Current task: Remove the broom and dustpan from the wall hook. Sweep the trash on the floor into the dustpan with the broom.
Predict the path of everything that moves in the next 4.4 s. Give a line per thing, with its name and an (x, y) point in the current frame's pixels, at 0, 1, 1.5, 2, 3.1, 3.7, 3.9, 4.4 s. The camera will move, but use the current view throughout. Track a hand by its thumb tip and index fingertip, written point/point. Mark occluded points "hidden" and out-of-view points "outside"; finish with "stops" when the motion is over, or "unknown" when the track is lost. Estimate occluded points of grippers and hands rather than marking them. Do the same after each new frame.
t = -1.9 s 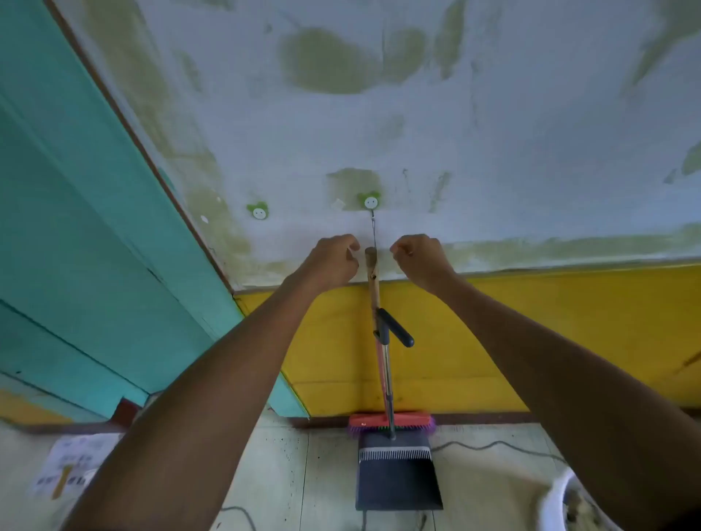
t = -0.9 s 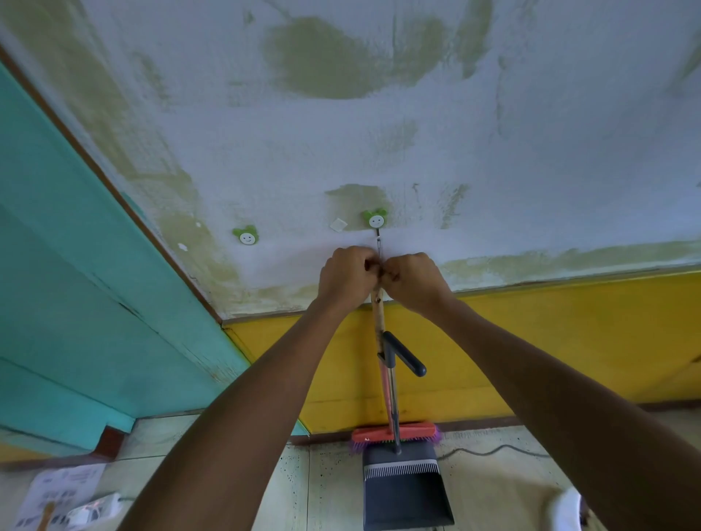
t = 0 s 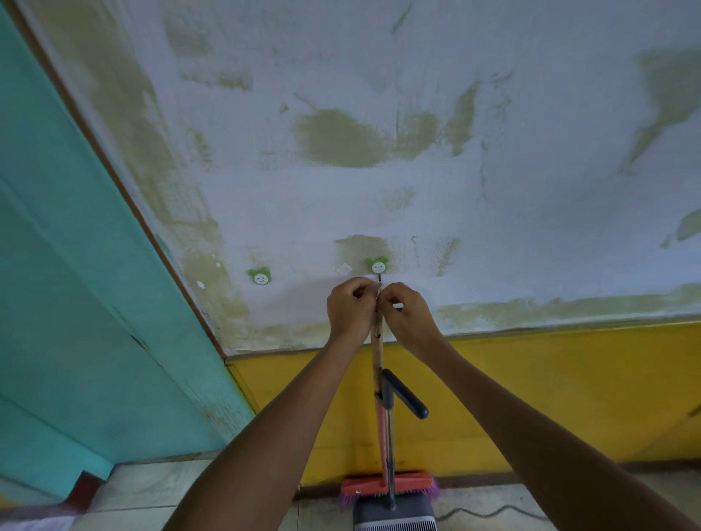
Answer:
red broom with wooden handle: (384, 465) outside outside outside outside outside outside outside
gray long-handled dustpan: (394, 516) outside outside outside outside outside outside outside
left hand: (371, 287)/(381, 292) (368, 349)/(378, 352) (391, 390)/(384, 384) outside outside outside outside outside
right hand: (384, 302)/(377, 307) (381, 465)/(386, 460) (375, 479)/(383, 495) outside outside outside outside outside

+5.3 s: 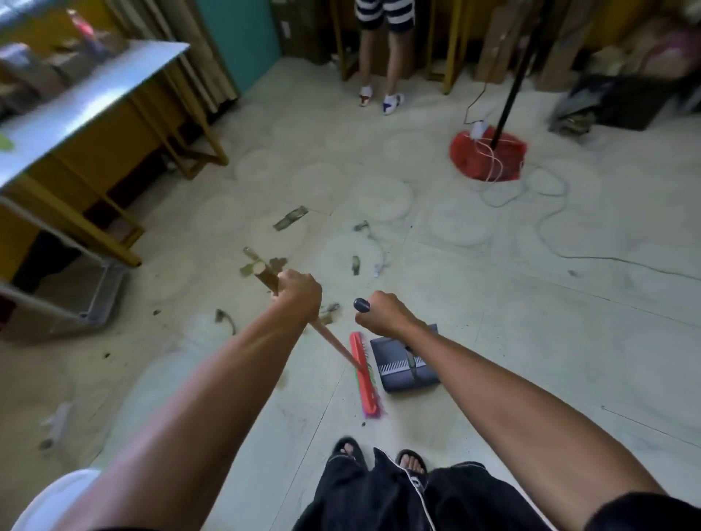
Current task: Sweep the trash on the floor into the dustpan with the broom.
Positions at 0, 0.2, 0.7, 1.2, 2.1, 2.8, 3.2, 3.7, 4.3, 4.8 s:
red broom with wooden handle: (360, 369) (370, 297) (385, 201) (398, 150) (362, 176) (341, 190) (327, 165) (285, 125) (284, 164) (262, 139)
gray long-handled dustpan: (404, 362) (411, 316) (419, 220) (421, 194) (405, 196) (406, 192) (381, 172) (333, 134) (325, 118) (323, 112)
wide strip of used tape: (290, 218) (290, 218) (290, 218) (290, 218) (290, 218) (290, 218) (290, 218) (290, 218) (282, 253) (299, 250)
small twisted clear tape scrap: (363, 228) (363, 228) (363, 228) (363, 228) (363, 228) (363, 228) (319, 251) (319, 259) stops
small greenish tape scrap: (356, 265) (356, 265) (356, 265) (356, 265) (356, 265) (337, 197) (324, 286) stops
left hand: (304, 311)/(296, 302) (311, 254)/(309, 253) (349, 180)/(345, 175) (360, 163)/(353, 166) (324, 191)/(319, 192) (291, 182)/(290, 184) (277, 174)/(274, 181) (279, 163)/(275, 166) (283, 188)/(280, 195) (278, 176)/(278, 185)
right hand: (364, 317)/(375, 317) (389, 279)/(393, 279) (436, 223)/(441, 227) (445, 186)/(442, 186) (427, 172)/(437, 179) (416, 166)/(428, 172) (382, 136)/(384, 139) (319, 109)/(321, 110) (312, 95)/(316, 98) (296, 78)/(302, 80)

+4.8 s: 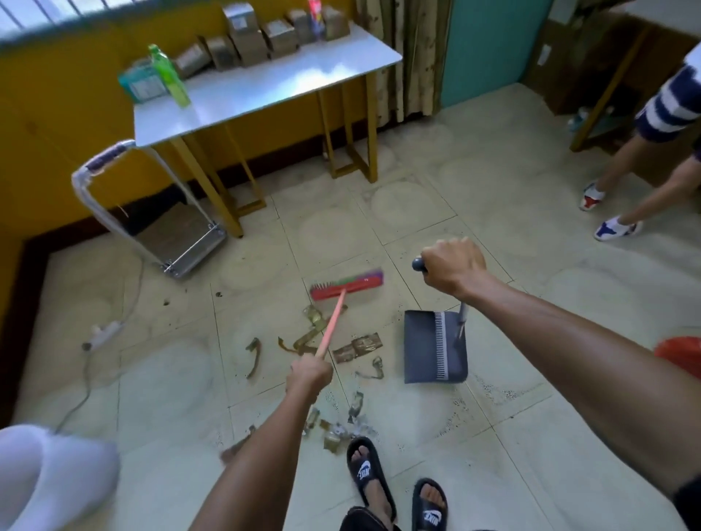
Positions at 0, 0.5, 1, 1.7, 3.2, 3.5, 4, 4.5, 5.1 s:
red broom with wooden handle: (344, 290) (282, 315) (319, 331) (221, 306) (226, 341) (200, 358) (245, 335) (300, 273) (286, 255)
gray long-handled dustpan: (435, 346) (344, 297) (375, 272) (292, 274) (285, 249) (259, 261) (233, 239) (259, 198) (286, 180)
cross-shaped yellowish tape scrap: (314, 326) (310, 341) (335, 364) (345, 382) stops
thin curled tape scrap: (254, 356) (254, 356) (254, 356) (254, 356) (254, 356) (254, 356) (254, 356) (254, 356) (302, 218)
brown tape scrap: (237, 448) (237, 448) (237, 448) (237, 448) (237, 448) (237, 448) (249, 309) (306, 249) (315, 235)
crumpled tape and paper scrap: (337, 436) (337, 436) (337, 436) (337, 436) (337, 436) (337, 436) (333, 374) (326, 253) (334, 232)
left hand: (323, 365)/(319, 371) (281, 361)/(277, 370) (325, 393)/(320, 391) (247, 353)/(245, 360) (247, 336)/(238, 350) (242, 354)/(249, 365) (279, 319)/(283, 331) (330, 264)/(296, 279) (325, 255)/(326, 265)
right hand: (432, 264)/(438, 272) (343, 243)/(348, 250) (340, 220)/(351, 223) (259, 224)/(268, 225) (206, 246)/(211, 250) (183, 277)/(189, 279) (175, 269)/(188, 268) (198, 216)/(212, 216) (228, 190)/(238, 190)

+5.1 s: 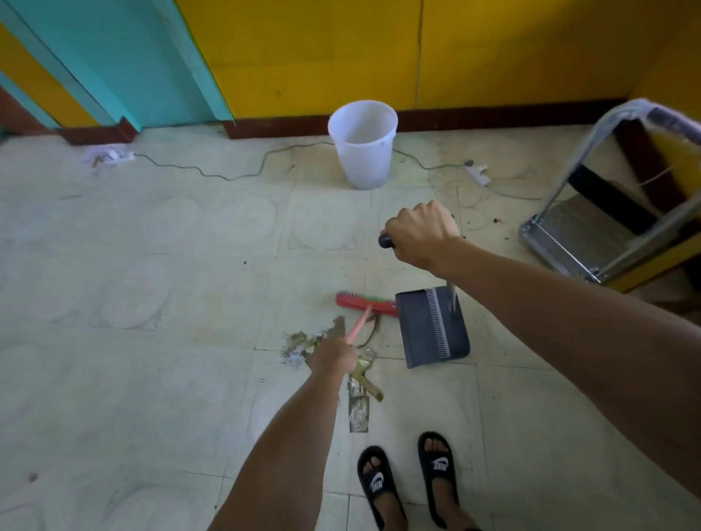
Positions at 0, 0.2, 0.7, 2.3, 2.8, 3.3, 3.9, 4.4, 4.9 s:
red broom with wooden handle: (368, 308) (373, 318) (339, 324) (350, 413) (334, 338) (395, 285) (392, 330) (369, 381) (334, 350)
gray long-handled dustpan: (432, 326) (457, 341) (452, 378) (381, 426) (395, 412) (386, 381) (384, 379) (372, 418) (338, 382)
wide strip of used tape: (358, 411) (358, 411) (358, 411) (351, 449) (362, 415) (358, 365) hidden hidden hidden
cross-shaped yellowish tape scrap: (363, 378) (363, 378) (363, 378) (370, 417) (400, 386) (390, 368) (393, 369) (372, 399) (343, 363)
thin curled tape scrap: (371, 332) (374, 339) (377, 361) hidden hidden hidden hidden hidden hidden
brown tape scrap: (337, 328) (337, 328) (337, 328) (337, 328) (337, 328) (337, 328) (368, 357) hidden hidden
left hand: (343, 353)/(336, 351) (342, 367)/(336, 369) (306, 373)/(297, 386) (296, 474)/(308, 469) (286, 388)/(292, 390) (350, 306)/(348, 305) (364, 354)/(364, 347) (344, 378)/(329, 385) (313, 356)/(285, 359)
right hand: (409, 233)/(406, 245) (424, 244)/(424, 252) (411, 298)/(415, 304) (342, 340)/(362, 352) (395, 330)/(406, 344) (424, 332)/(425, 351) (431, 314)/(431, 333) (415, 350)/(417, 375) (385, 295)/(391, 322)

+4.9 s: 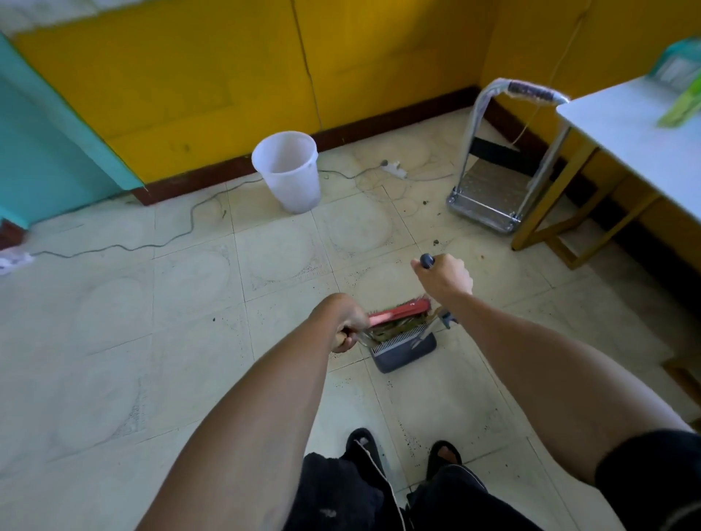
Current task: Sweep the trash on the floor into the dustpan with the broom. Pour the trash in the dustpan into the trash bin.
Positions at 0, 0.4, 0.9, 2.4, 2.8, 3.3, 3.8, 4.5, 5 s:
red broom with wooden handle: (394, 314) (334, 294) (278, 188) (223, 76) (227, 78) (225, 75) (222, 73) (195, 64) (197, 57)
gray long-handled dustpan: (401, 344) (342, 323) (290, 218) (241, 76) (249, 84) (246, 81) (243, 78) (227, 63) (242, 57)
cross-shaped yellowish tape scrap: (399, 327) (340, 306) (308, 199) (233, 73) (240, 81) (238, 78) (235, 73) (214, 64) (234, 74)
left hand: (378, 328)/(358, 339) (303, 309)/(295, 320) (267, 212)/(259, 223) (220, 118)/(217, 114) (224, 123)/(223, 120) (227, 114)/(222, 111) (221, 100)/(217, 103) (190, 80)/(194, 87) (194, 84)/(191, 82)
right hand: (411, 259)/(422, 278) (359, 217)/(371, 236) (299, 91)/(317, 114) (247, 96)/(255, 116) (278, 114)/(283, 114) (267, 105)/(269, 105) (263, 104)/(266, 96) (255, 90)/(257, 78) (270, 99)/(267, 94)

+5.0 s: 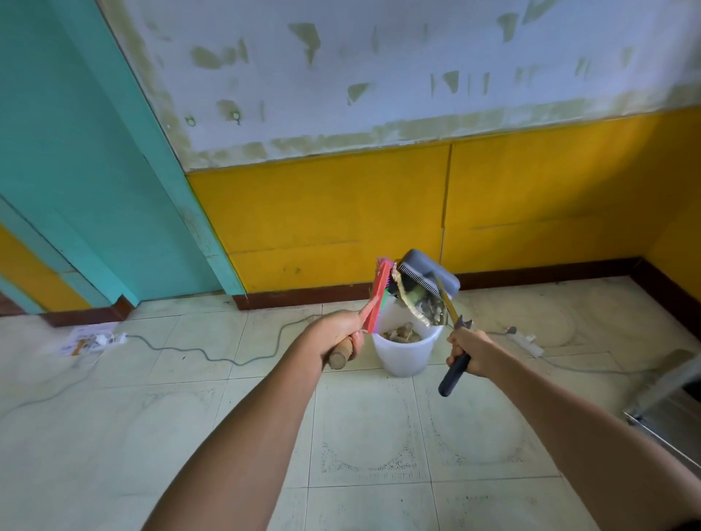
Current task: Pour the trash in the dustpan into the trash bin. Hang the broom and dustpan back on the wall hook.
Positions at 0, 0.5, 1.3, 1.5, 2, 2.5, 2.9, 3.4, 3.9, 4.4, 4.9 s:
red broom with wooden handle: (377, 298) (363, 293) (363, 285) (369, 286) (372, 267) (354, 241) (321, 278) (274, 314) (262, 364) (282, 344) (295, 338)
gray long-handled dustpan: (424, 282) (415, 281) (405, 288) (409, 278) (409, 271) (395, 249) (375, 270) (320, 404) (285, 398) (302, 373) (303, 356)
cross-shaped yellowish tape scrap: (407, 300) (412, 330) stops
left hand: (361, 328)/(362, 335) (343, 320)/(343, 329) (307, 311)/(301, 321) (314, 311)/(308, 320) (320, 296)/(316, 304) (338, 269)/(347, 257) (330, 219)/(342, 213) (286, 254)/(284, 249) (273, 336)/(274, 334) (292, 319)/(295, 326) (308, 325)/(307, 322)
right hand: (451, 343)/(451, 341) (445, 349)/(445, 347) (428, 351)/(427, 348) (431, 349)/(430, 346) (435, 351)/(435, 352) (432, 313)/(433, 314) (427, 219)/(441, 240) (335, 285)/(344, 286) (292, 355)/(293, 359) (300, 346)/(302, 346) (298, 332)/(303, 335)

